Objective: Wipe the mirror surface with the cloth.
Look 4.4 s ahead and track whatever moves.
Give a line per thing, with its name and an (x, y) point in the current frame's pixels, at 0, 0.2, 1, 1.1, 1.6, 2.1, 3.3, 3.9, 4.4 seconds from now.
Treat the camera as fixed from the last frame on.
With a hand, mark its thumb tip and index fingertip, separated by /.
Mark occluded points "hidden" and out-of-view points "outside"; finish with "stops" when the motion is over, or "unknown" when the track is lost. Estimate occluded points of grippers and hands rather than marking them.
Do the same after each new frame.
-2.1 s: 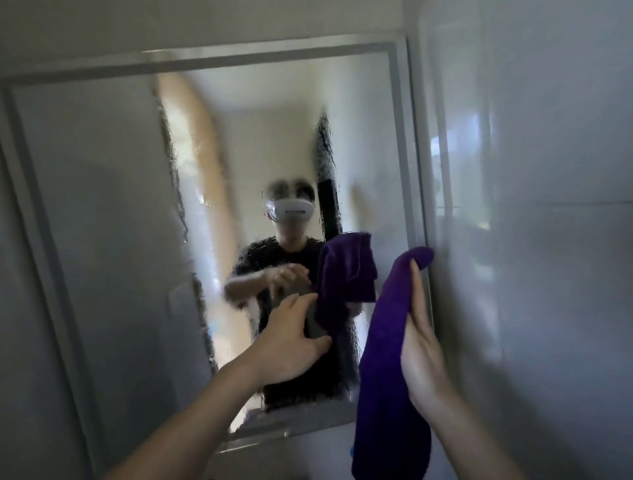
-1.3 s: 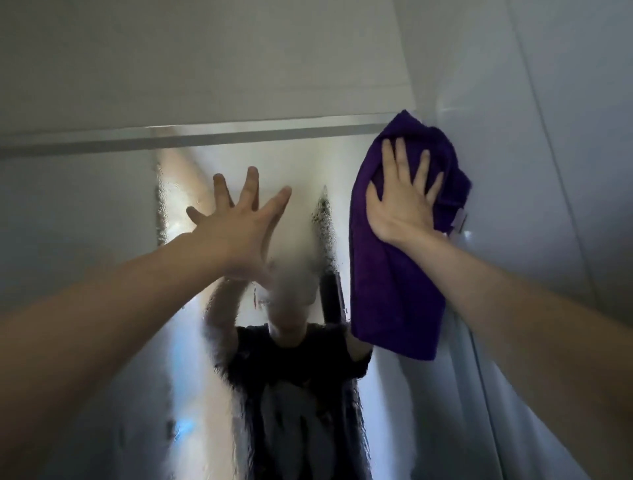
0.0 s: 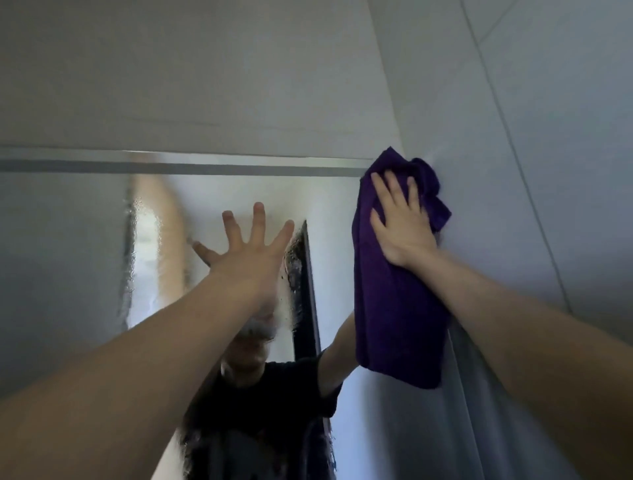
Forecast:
purple cloth: (399, 272) (374, 256) (339, 371) (368, 362) (359, 258) (267, 319) (198, 319) (301, 346) (162, 281)
left hand: (261, 301)/(290, 215) (267, 315)/(287, 215) (210, 311)/(215, 189) (211, 310)/(214, 190) (210, 309)/(214, 194) (197, 298)/(204, 196) (53, 324)/(69, 190) (52, 323)/(70, 192) (54, 321)/(69, 185)
right hand: (373, 210)/(377, 174) (350, 188)/(359, 156) (295, 341)/(289, 279) (329, 333)/(329, 276) (322, 188)/(336, 153) (217, 242)/(228, 194) (134, 246)/(140, 192) (236, 303)/(214, 248) (96, 205)/(109, 153)

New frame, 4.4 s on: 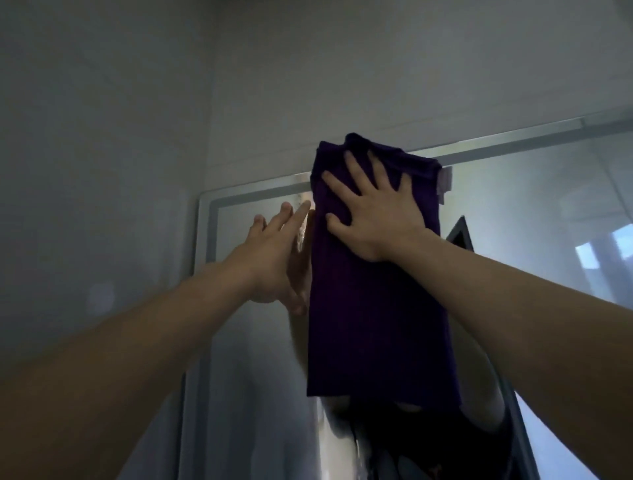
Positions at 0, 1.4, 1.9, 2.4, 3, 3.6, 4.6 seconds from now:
purple cloth: (379, 277) (401, 306) (269, 279) (271, 292) (249, 447) outside outside
left hand: (307, 311)/(305, 199) (205, 338)/(215, 249) (202, 315)/(216, 254) (203, 332)/(203, 261) (214, 296)/(228, 250) (230, 342)/(252, 275) (435, 450)/(425, 315)
right hand: (326, 212)/(326, 167) (330, 244)/(321, 196) (215, 222)/(207, 188) (206, 239)/(194, 211) (178, 381)/(194, 327) outside/(262, 394) outside

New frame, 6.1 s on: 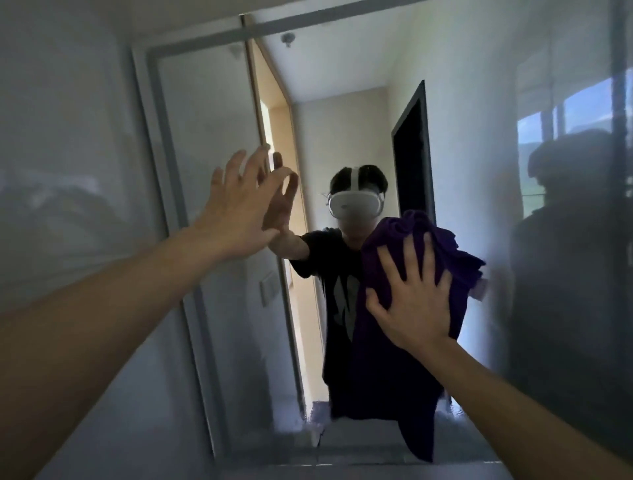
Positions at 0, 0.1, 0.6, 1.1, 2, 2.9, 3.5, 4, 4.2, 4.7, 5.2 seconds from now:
purple cloth: (408, 332) (400, 331) (285, 330) (228, 305) (296, 382) (567, 404) (589, 435) (499, 460) (458, 450) (427, 443) (333, 445)
left hand: (281, 233)/(284, 167) (250, 230)/(247, 166) (191, 219)/(214, 157) (199, 211)/(216, 160) (252, 246)/(220, 164) (410, 297)/(427, 255) (411, 296)/(428, 256) (410, 297)/(428, 256) (412, 296)/(426, 253) (327, 309)/(320, 250) (262, 334)/(240, 257)
right hand: (372, 289)/(386, 243) (362, 290)/(374, 243) (239, 306)/(231, 259) (178, 268)/(186, 236) (252, 366)/(242, 316) (524, 390)/(519, 339) (564, 408)/(585, 366) (473, 437)/(501, 398) (423, 434)/(434, 391) (389, 433)/(387, 385) (298, 441)/(290, 396)

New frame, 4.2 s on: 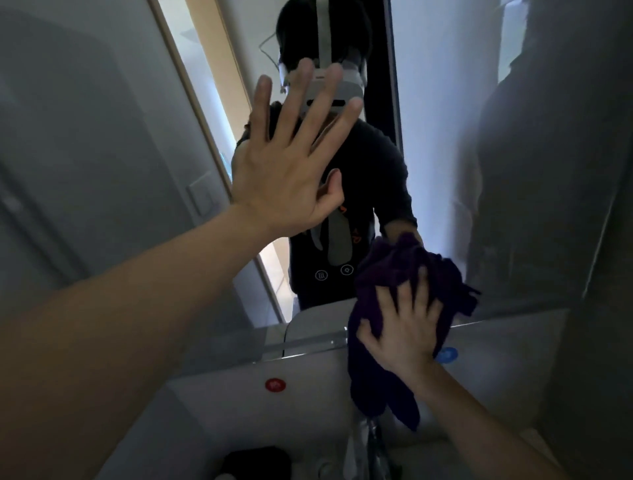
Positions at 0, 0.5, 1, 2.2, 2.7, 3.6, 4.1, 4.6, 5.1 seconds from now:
purple cloth: (399, 327) (367, 325) (269, 343) (247, 319) (205, 345) (386, 248) (363, 239) (381, 247) (258, 311)
left hand: (334, 163)/(348, 92) (216, 198)/(169, 100) (147, 244)/(60, 135) (153, 247)/(59, 135) (154, 243)/(62, 139) (144, 246)/(59, 137) (144, 250)/(68, 146) (118, 237)/(36, 152) (119, 381)/(59, 286)
right hand: (364, 318)/(377, 274) (326, 323)/(321, 277) (228, 348)/(208, 307) (204, 309)/(173, 265) (161, 343)/(132, 303) (331, 230)/(319, 169) (339, 206)/(336, 138) (359, 220)/(336, 154) (255, 277)/(200, 236)

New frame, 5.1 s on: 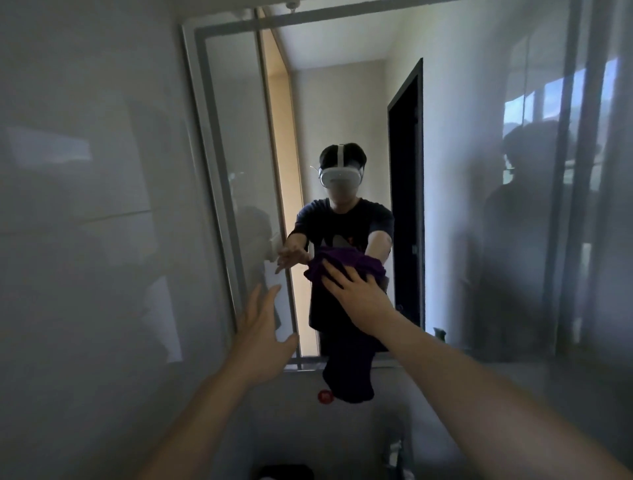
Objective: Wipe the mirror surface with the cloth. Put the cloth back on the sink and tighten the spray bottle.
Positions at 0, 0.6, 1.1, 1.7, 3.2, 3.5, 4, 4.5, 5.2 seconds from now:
purple cloth: (346, 322) (526, 378) (541, 478) outside outside stops
left hand: (298, 333)/(276, 281) (487, 365)/(473, 343) (536, 466)/(530, 466) (539, 448)/(531, 436) outside outside outside outside outside
right hand: (348, 301)/(322, 271) (528, 341)/(514, 279) (567, 450)/(584, 402) outside outside outside outside outside outside

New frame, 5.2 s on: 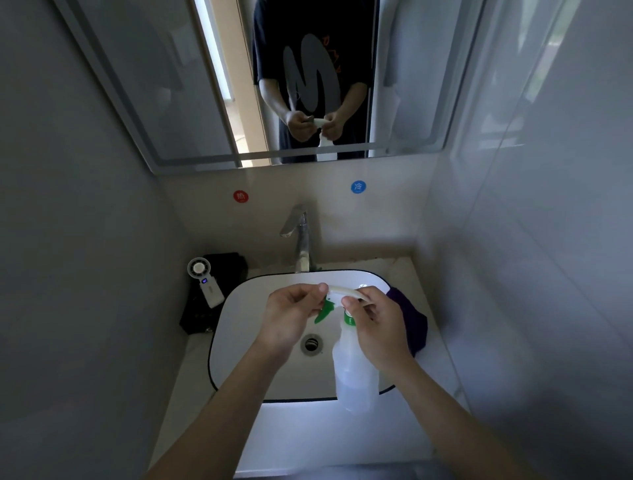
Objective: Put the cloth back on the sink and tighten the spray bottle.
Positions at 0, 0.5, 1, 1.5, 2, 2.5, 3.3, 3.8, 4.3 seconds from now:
white spray bottle with green trigger: (354, 356) (353, 352) (353, 350) (354, 348) (351, 348) (353, 358) outside outside outside
left hand: (325, 287)/(329, 296) (324, 279)/(327, 295) (322, 277)/(330, 281) (325, 279)/(328, 279) (322, 270)/(325, 286) (327, 279)/(329, 285) outside outside outside
right hand: (347, 297)/(348, 303) (346, 293)/(346, 299) (346, 289)/(349, 297) (344, 287)/(348, 296) (340, 286)/(346, 297) (347, 290)/(351, 299) outside outside outside

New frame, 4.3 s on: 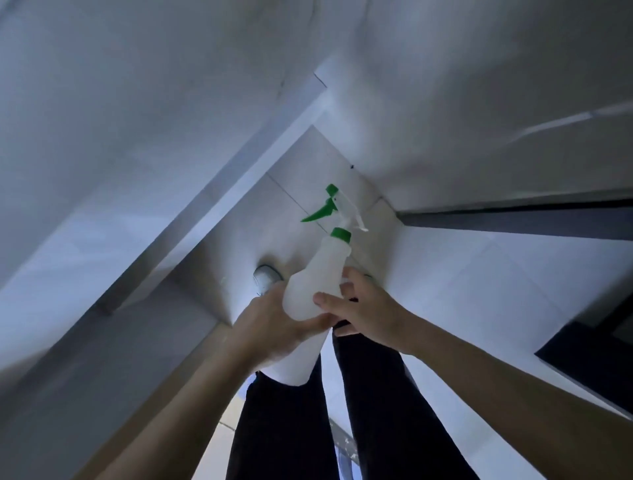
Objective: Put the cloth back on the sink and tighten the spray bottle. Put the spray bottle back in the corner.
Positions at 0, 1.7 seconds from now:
left hand: (341, 312)/(313, 293) (254, 232)/(253, 216)

